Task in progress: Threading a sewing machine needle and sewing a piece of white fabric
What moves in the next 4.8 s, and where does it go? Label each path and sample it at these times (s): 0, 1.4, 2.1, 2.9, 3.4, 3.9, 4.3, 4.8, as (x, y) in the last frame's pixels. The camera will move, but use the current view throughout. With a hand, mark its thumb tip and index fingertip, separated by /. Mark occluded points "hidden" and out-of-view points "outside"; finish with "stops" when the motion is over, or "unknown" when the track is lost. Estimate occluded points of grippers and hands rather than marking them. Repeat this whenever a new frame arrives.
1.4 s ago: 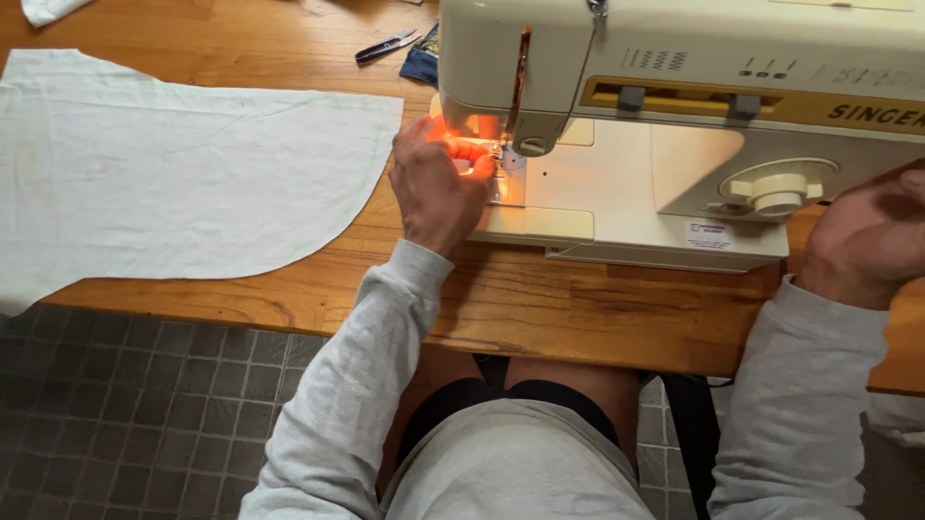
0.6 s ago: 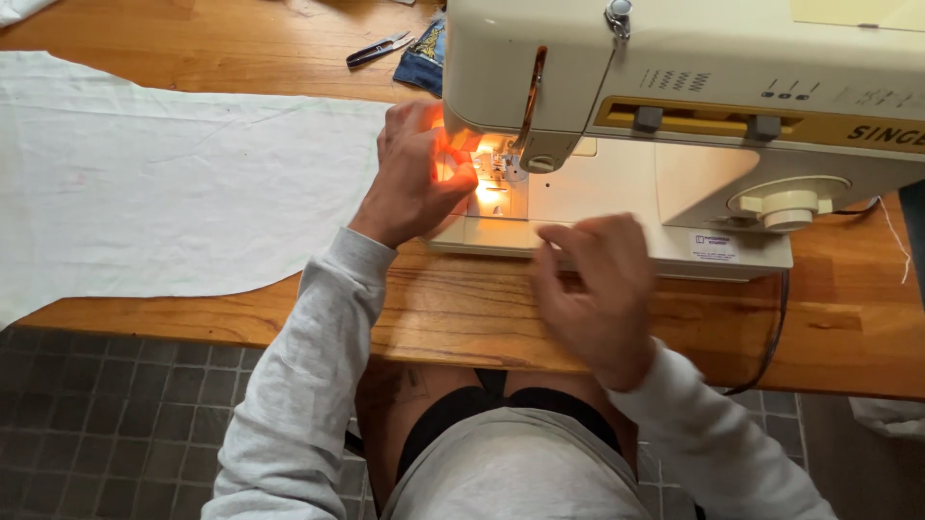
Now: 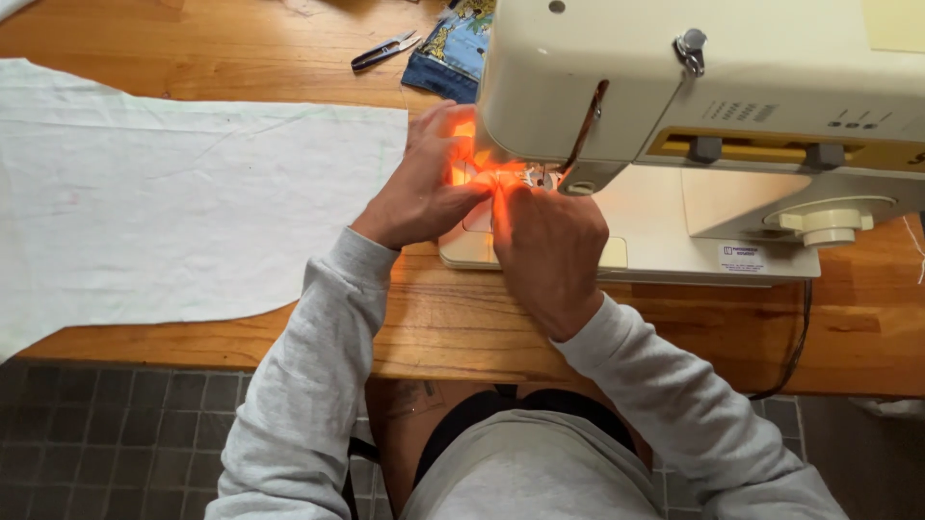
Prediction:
thin sewing thread: hidden (505, 182) (471, 201) (506, 216) (509, 203) (494, 202) (463, 207) hidden
left hand: (495, 188)/(496, 170) (509, 174)/(511, 155) (433, 203)/(425, 202) (510, 183)/(493, 165) (510, 184)/(503, 171) (480, 203)/(470, 200) (440, 214)/(433, 211) (524, 177)/(516, 150)
right hand: (514, 198)/(512, 211) (492, 255)/(494, 250) (489, 257)/(493, 249) (507, 233)/(509, 228) (506, 230)/(506, 217) (509, 236)/(507, 224) (520, 212)/(548, 178) (522, 203)/(541, 203)

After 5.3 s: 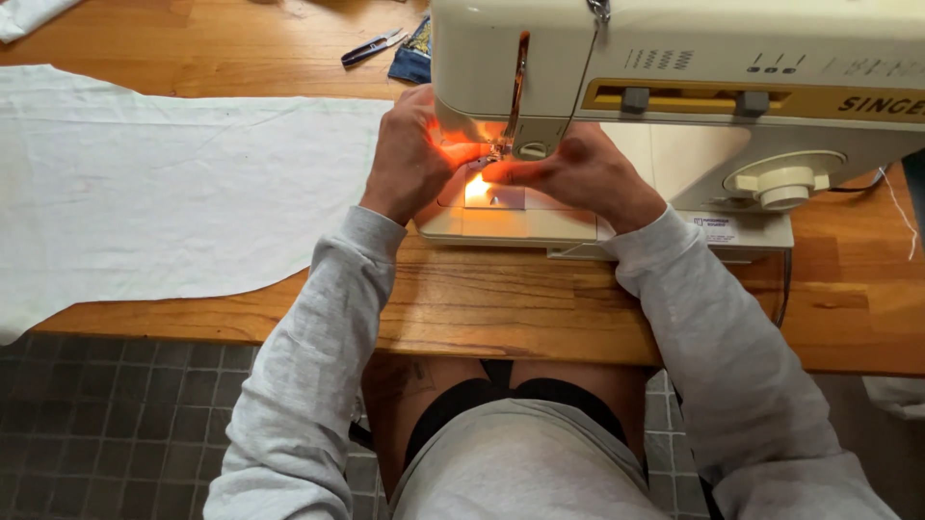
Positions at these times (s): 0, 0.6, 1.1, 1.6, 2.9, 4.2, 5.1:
left hand: (489, 156)/(479, 134) (483, 150)/(479, 131) (483, 151)/(476, 128) (492, 150)/(482, 124) (493, 154)/(483, 125) (505, 166)/(481, 137) (503, 184)/(481, 122)
right hand: (484, 175)/(496, 153) (477, 175)/(542, 190) (485, 168)/(520, 183) (496, 175)/(539, 189) (476, 173)/(504, 167) (487, 162)/(515, 171) (505, 175)/(553, 198)

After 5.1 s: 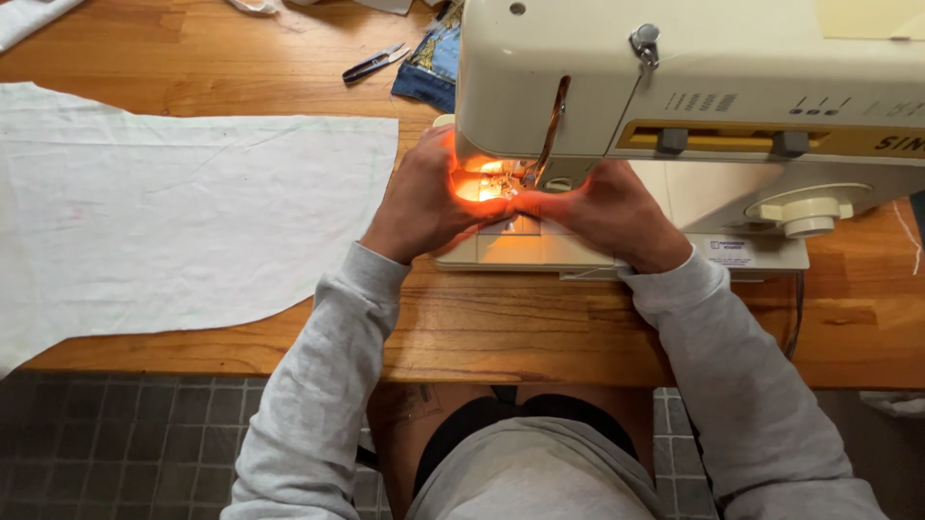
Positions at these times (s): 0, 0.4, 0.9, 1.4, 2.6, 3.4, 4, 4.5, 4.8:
left hand: (518, 215)/(494, 152) (504, 180)/(495, 152) (505, 187)/(488, 162) (506, 182)/(492, 161) (503, 189)/(493, 160) (502, 185)/(493, 155) (504, 181)/(497, 158) (506, 189)/(499, 158) (506, 176)/(500, 157)
right hand: (519, 204)/(569, 227) (514, 207)/(571, 235) (524, 207)/(575, 233) (503, 208)/(566, 226) (530, 201)/(575, 227) (543, 201)/(576, 227) (530, 196)/(557, 213) (542, 199)/(557, 206) (545, 194)/(566, 198)

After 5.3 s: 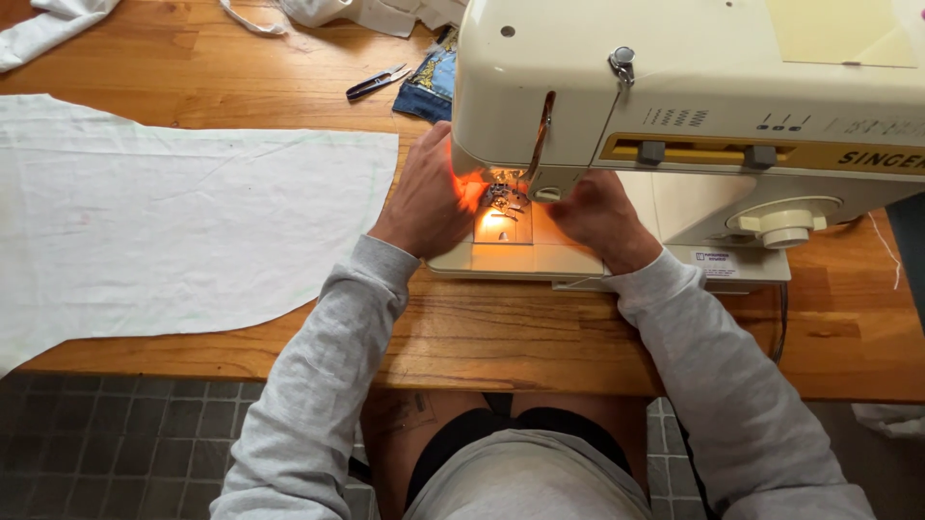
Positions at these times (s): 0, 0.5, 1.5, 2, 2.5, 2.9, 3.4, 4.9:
metal presser foot: (502, 202) (501, 205) (508, 229) (518, 231) (518, 232) (518, 233) (520, 225) (517, 211)
left hand: (497, 192)/(492, 164) (493, 199)/(484, 164) (491, 209)/(496, 197) (522, 235)/(502, 228) (513, 244)/(506, 222) (519, 247)/(508, 234) (524, 236)/(513, 222) (510, 219)/(500, 211)
right hand: (540, 196)/(538, 188) (500, 194)/(508, 180) (525, 219)/(553, 225) (539, 226)/(545, 226) (560, 222)/(559, 203) (529, 226)/(535, 225) (526, 224)/(531, 222) (528, 225)/(538, 213)

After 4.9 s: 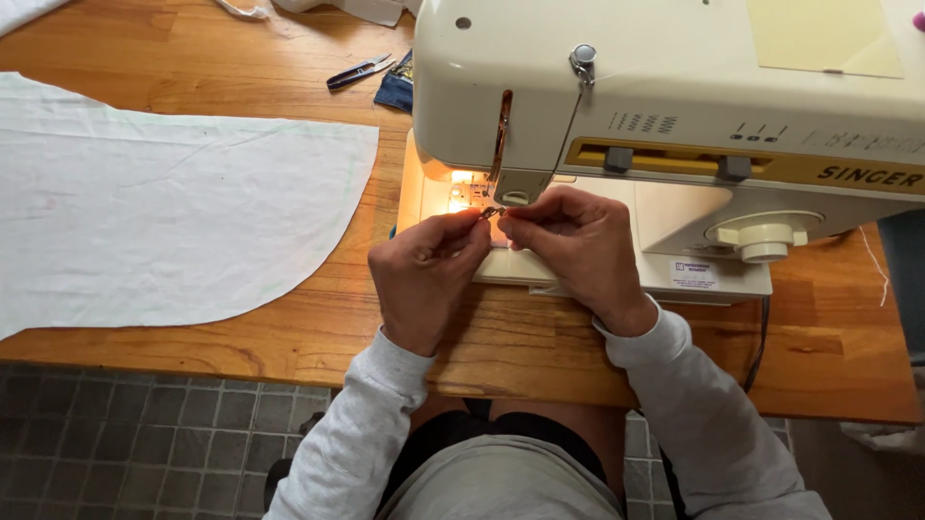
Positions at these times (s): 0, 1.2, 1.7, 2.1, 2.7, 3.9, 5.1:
right hand: (504, 227)/(515, 214) (499, 229)/(507, 215) (497, 232)/(509, 211) (498, 234)/(510, 214) (502, 220)/(510, 211) (488, 230)/(499, 215) (485, 229)/(493, 210)

